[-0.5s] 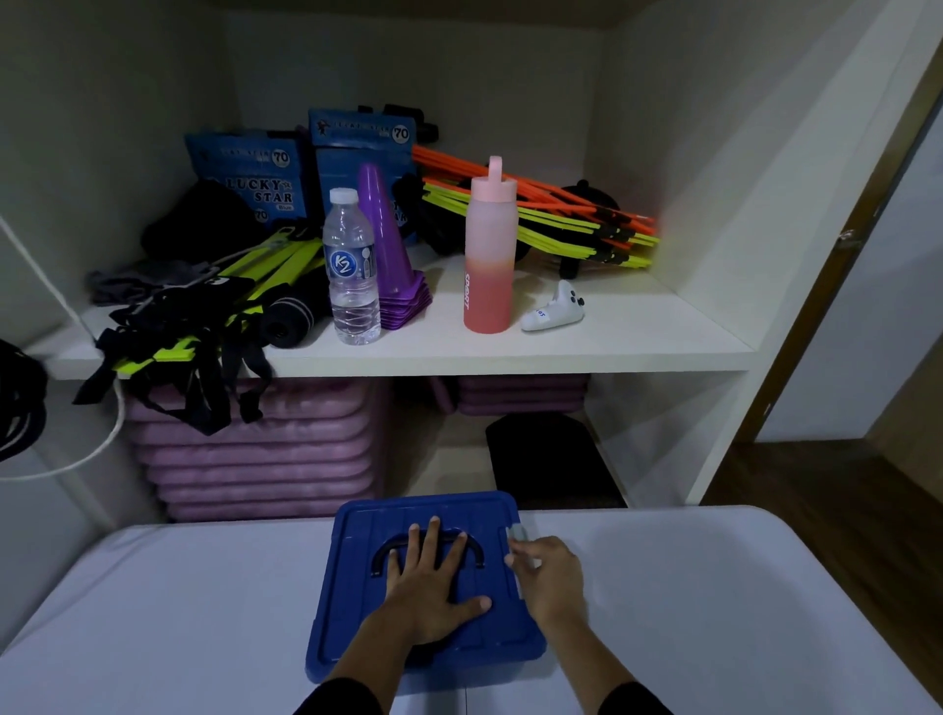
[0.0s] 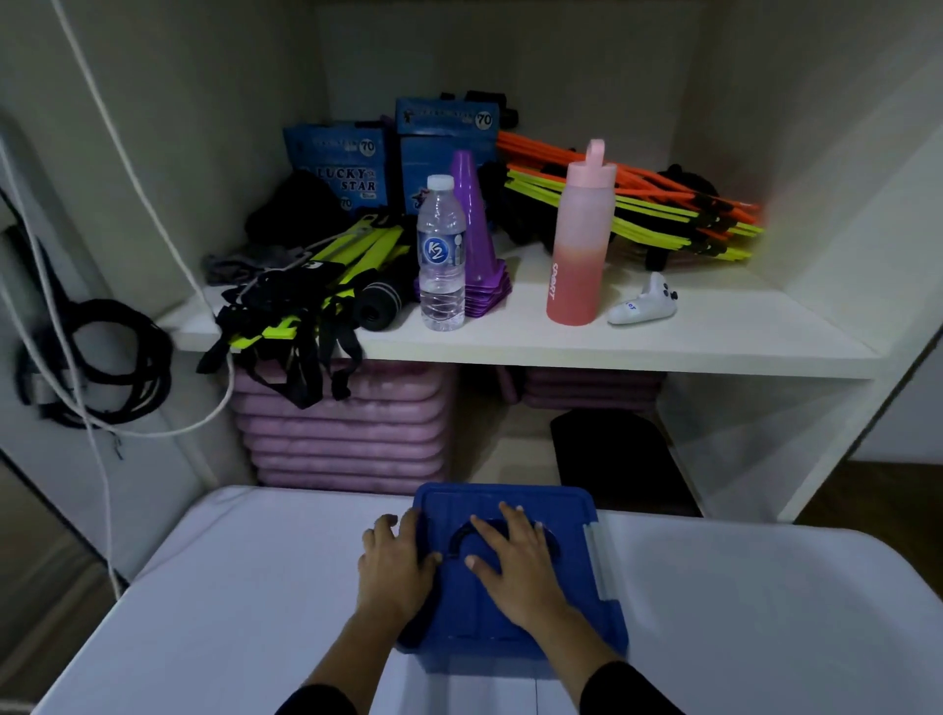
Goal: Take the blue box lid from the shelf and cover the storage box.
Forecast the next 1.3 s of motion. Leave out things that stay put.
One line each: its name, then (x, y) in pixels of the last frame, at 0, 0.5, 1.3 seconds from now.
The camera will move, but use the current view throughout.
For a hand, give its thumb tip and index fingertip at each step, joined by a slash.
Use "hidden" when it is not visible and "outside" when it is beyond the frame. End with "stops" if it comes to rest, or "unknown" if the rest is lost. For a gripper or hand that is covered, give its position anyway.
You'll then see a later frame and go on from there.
left hand: (436, 551)/(416, 509) (429, 556)/(405, 525) (424, 548)/(419, 515)

